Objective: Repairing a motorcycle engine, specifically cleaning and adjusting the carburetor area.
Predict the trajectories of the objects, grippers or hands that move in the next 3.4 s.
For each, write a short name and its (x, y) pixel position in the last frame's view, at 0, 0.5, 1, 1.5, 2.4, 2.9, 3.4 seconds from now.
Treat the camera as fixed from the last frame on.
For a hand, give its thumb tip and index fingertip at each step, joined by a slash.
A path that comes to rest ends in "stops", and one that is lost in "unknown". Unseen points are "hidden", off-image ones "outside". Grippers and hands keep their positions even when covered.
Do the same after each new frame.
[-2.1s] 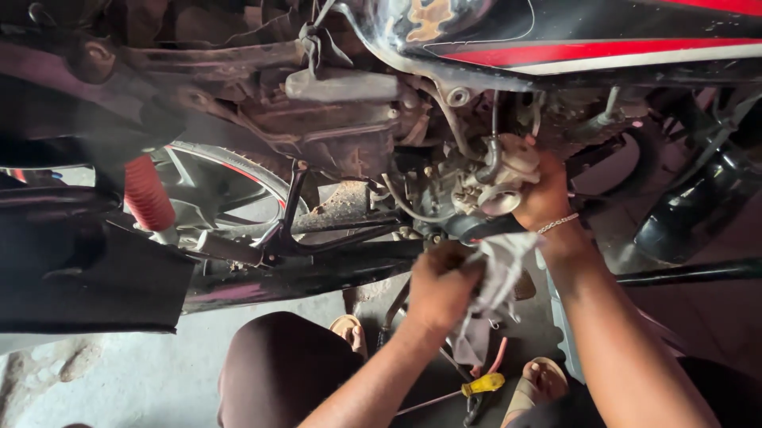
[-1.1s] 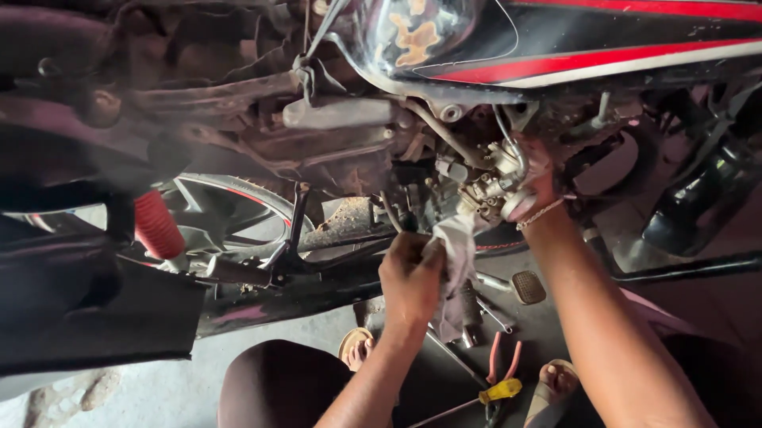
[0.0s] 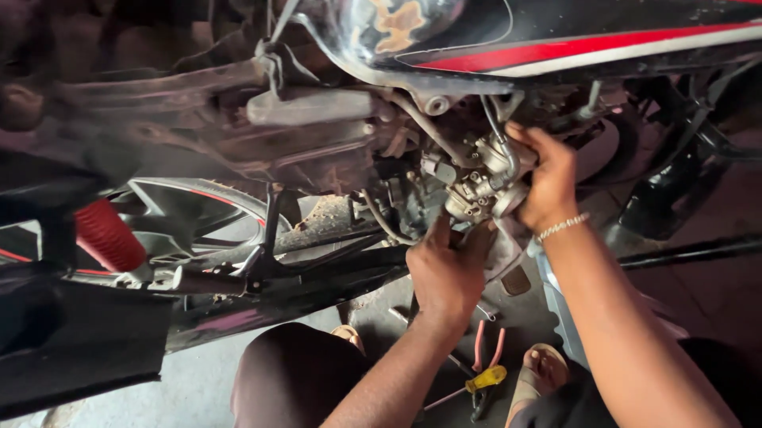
metal carburetor: (488, 181) (501, 183) (495, 174) (495, 181) (486, 202) (501, 187) (494, 204)
white cleaning rag: (505, 247) (498, 249) hidden hidden hidden (536, 382) (536, 382)
left hand: (489, 224)/(468, 217) (496, 223)/(476, 219) (495, 220)/(480, 215) (486, 219)/(472, 214) (493, 234)/(469, 216) (476, 227)/(475, 214) (447, 215)/(451, 150)
right hand: (538, 131)/(511, 127) (533, 128)/(514, 126) (536, 142)/(536, 136) (560, 138)/(549, 133) (519, 330)/(503, 323) (475, 419)/(467, 400) unknown

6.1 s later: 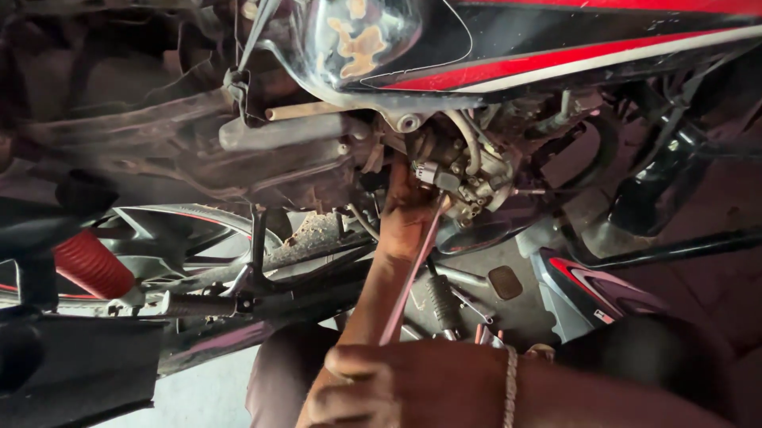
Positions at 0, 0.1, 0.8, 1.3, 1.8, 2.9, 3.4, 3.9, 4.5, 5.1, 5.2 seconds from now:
yellow-handled screwdriver: (399, 309) (400, 303) (411, 276) (411, 278) (410, 276) (376, 299) (373, 299) (374, 301) (392, 287) (401, 286) (400, 285)
right hand: outside outside/(332, 417) (378, 413)/(326, 383) (378, 414)/(334, 386) (376, 415)/(329, 386) (326, 424)/(312, 375) (325, 384)/(288, 425) (328, 394)/outside (338, 420)/(328, 394) (366, 422)/(347, 427) outside/(346, 419)

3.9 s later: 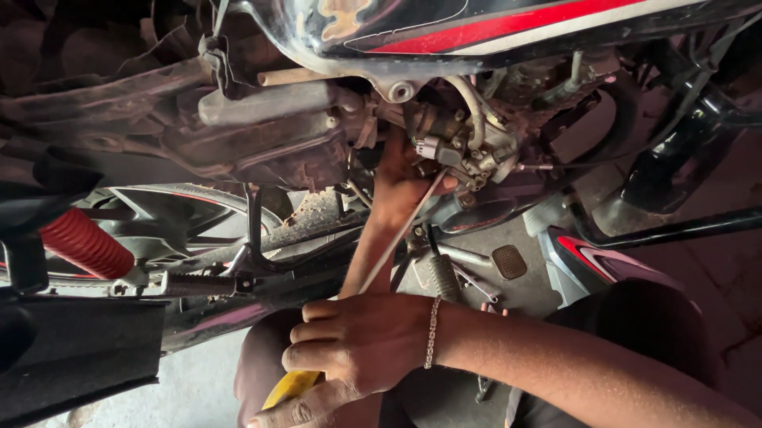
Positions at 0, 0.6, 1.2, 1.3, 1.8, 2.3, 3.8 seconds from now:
yellow-handled screwdriver: (362, 289) (374, 276) (380, 275) (377, 274) (367, 288) (368, 300) (375, 305)
left hand: (455, 185)/(419, 107) (446, 168)/(423, 114) (447, 170)/(422, 111) stops
right hand: (317, 386)/(282, 424) (321, 418)/(310, 390) (350, 422)/outside outside/(327, 420) (330, 427)/(277, 388) outside/(272, 411) outside/(282, 424)

